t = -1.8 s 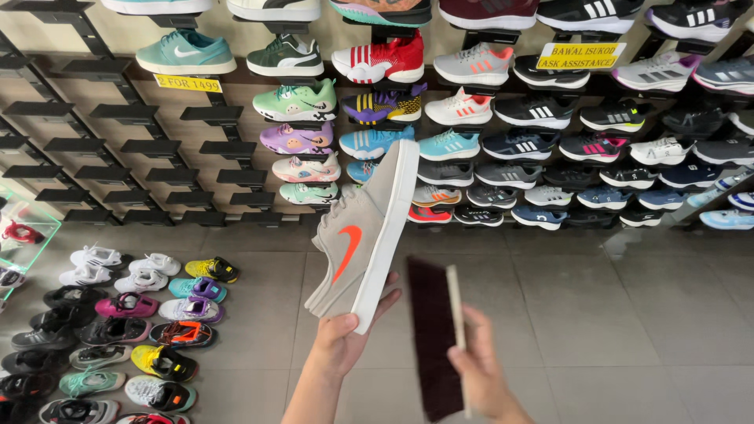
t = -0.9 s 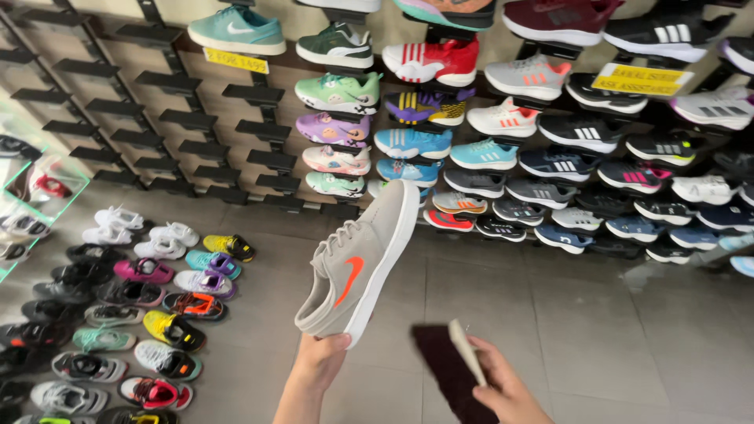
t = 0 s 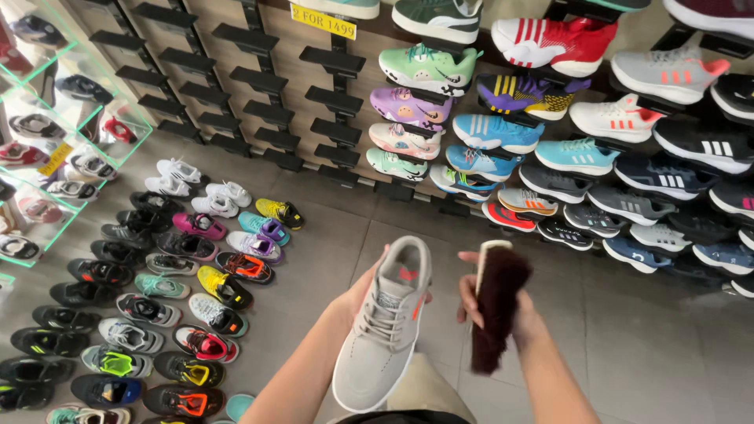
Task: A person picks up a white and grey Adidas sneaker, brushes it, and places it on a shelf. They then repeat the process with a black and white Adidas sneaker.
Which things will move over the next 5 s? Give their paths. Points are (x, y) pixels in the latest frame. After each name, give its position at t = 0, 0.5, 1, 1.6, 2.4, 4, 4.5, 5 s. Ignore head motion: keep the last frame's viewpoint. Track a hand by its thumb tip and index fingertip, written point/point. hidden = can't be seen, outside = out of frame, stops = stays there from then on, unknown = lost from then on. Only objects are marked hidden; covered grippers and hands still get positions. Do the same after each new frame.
grey sneaker with orange swoosh: (383, 324) (368, 245) (365, 107) (340, 67) (331, 56) hidden hidden hidden
dark-bristled hand brush: (496, 306) (419, 240) (411, 129) (412, 125) (361, 114) (392, 345) (416, 335) (397, 407)
left hand: (390, 251)/(429, 287) (391, 197)/(419, 231) (335, 124)/(333, 116) (314, 64)/(314, 66) (314, 54)/(308, 44) (224, 383)/(219, 391) outside outside
right hand: (509, 292)/(459, 267) (421, 244)/(417, 228) (398, 98)/(398, 116) (419, 88)/(402, 113) (351, 100)/(372, 88) (394, 326)/(402, 340) (400, 321)/(406, 327) (383, 395)/(389, 392)

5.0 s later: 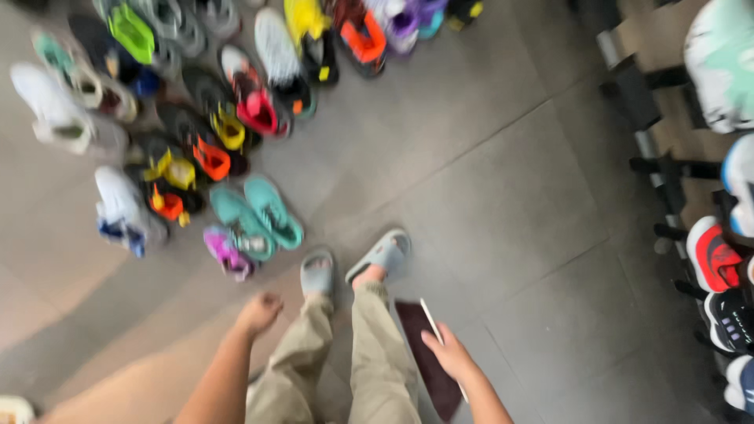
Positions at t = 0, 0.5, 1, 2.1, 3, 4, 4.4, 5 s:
dark-bristled hand brush: (430, 357) (423, 372) (428, 347) outside outside outside outside outside
turquoise sneaker with brown laces: (273, 212) (273, 212) (272, 190) outside outside outside outside outside
left hand: (288, 299)/(284, 299) (319, 256)/(318, 250) (303, 241)/(293, 230) outside outside outside outside outside
right hand: (426, 336)/(429, 327) (423, 365)/(427, 358) (426, 340)/(429, 334) outside outside outside outside outside

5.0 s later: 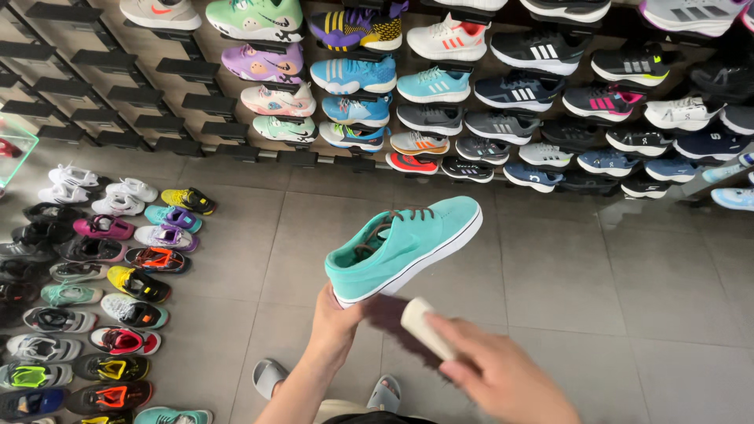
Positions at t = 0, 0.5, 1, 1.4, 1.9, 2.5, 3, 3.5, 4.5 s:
dark-bristled hand brush: (412, 332) (397, 333) (322, 319) (311, 288) (401, 265) (395, 272) (456, 272) (420, 312) (333, 349)
turquoise sneaker with brown laces: (403, 250) (377, 231) (335, 233) (336, 235) (320, 249) (320, 250) (312, 248) (330, 258) (298, 269)
left hand: (378, 308)/(374, 279) (351, 289)/(345, 269) (300, 297)/(296, 279) (306, 293)/(300, 273) (291, 316)/(285, 276) (291, 313)/(284, 279) (276, 308)/(281, 273) (254, 278)/(281, 249) (263, 226)/(323, 232)
right hand: (451, 364)/(438, 316) (424, 350)/(417, 297) (363, 359)/(357, 315) (343, 354)/(333, 304) (403, 297)/(415, 244) (394, 301)/(412, 249) (459, 272)/(488, 235) (441, 297)/(427, 259) (384, 383)/(361, 333)

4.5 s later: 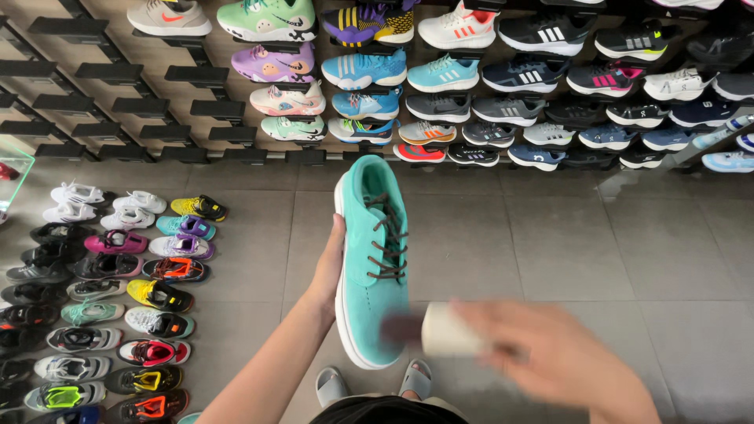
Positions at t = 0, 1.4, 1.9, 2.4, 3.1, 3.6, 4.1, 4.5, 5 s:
dark-bristled hand brush: (430, 330) (411, 392) (398, 394) (382, 403) (496, 276) (483, 325) (492, 359) (460, 200) (490, 166)
turquoise sneaker with brown laces: (372, 261) (362, 283) (362, 277) (376, 264) (381, 275) (375, 295) (360, 291) (389, 248) (389, 229)
left hand: (340, 223)/(387, 225) (368, 226)/(409, 247) (368, 221)/(412, 248) (391, 235)/(420, 236) (384, 231)/(423, 243) (384, 250)/(418, 262) (365, 254)/(400, 258) (387, 206)/(416, 214) (382, 195)/(395, 196)
right hand: (484, 355)/(457, 312) (449, 396)/(422, 347) (442, 402)/(419, 357) (441, 417)/(414, 367) (499, 294)/(512, 243) (500, 337)/(493, 285) (489, 352)/(474, 299) (472, 206)/(486, 166) (499, 192)/(508, 128)

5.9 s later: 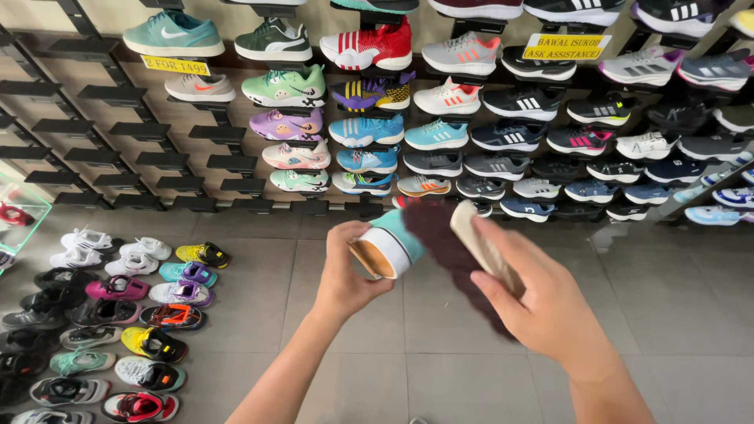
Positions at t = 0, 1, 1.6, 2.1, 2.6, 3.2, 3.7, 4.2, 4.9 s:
dark-bristled hand brush: (462, 261) (470, 297) (453, 315) (474, 305) (450, 298) (473, 279) (532, 251) (536, 254) (469, 246)
turquoise sneaker with brown laces: (391, 241) (363, 240) (335, 239) (333, 254) (397, 258) (414, 257) (402, 257) (411, 239) (382, 242)
left hand: (391, 283)/(367, 237) (381, 272)/(354, 247) (360, 269)/(300, 245) (342, 279)/(295, 261) (366, 285)/(352, 264) (380, 326)/(383, 276) (345, 305)/(387, 284) (342, 291)/(397, 285) (329, 306)/(376, 281)
right hand: (476, 288)/(470, 232) (494, 325)/(477, 286) (462, 325)/(461, 288) (478, 305)/(485, 272) (481, 306)/(470, 288) (485, 286)/(480, 258) (546, 266)/(581, 237) (575, 254)/(607, 215) (469, 268)/(527, 213)

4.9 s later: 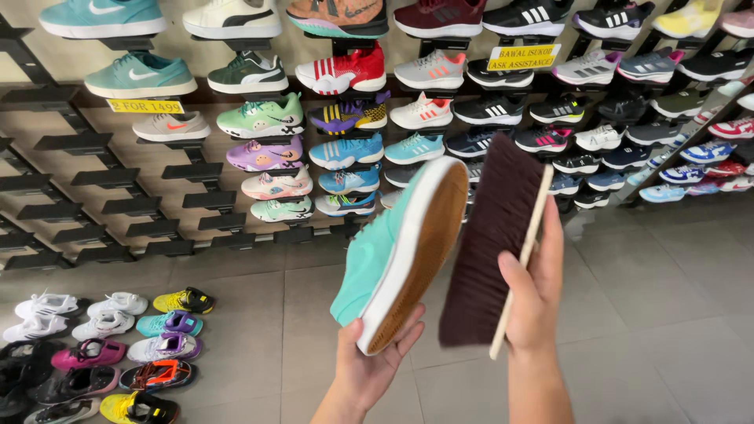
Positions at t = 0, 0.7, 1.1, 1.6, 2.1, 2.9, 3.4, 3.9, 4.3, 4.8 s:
dark-bristled hand brush: (497, 245) (497, 264) (468, 297) (724, 210) (524, 222) (500, 220) (586, 211) (620, 221) (488, 325) (559, 292)
turquoise sneaker with brown laces: (401, 256) (424, 228) (447, 206) (461, 222) (416, 218) (459, 218) (476, 228) (467, 225) (430, 222) (451, 230)
left hand: (362, 326)/(397, 295) (405, 306)/(424, 269) (418, 286)/(436, 254) (414, 297)/(449, 271) (382, 283)/(421, 261) (419, 270)/(452, 259) (427, 283)/(455, 261) (431, 289)/(447, 262) (410, 291)/(419, 264) (424, 307)/(433, 268)
right hand: (504, 266)/(546, 208) (508, 273)/(539, 219) (479, 341)/(504, 275) outside (525, 253)/(526, 214) (540, 292)/(514, 245) (577, 263)/(570, 215) (611, 234)/(612, 169) (517, 369)/(491, 300) (556, 295)/(561, 227)

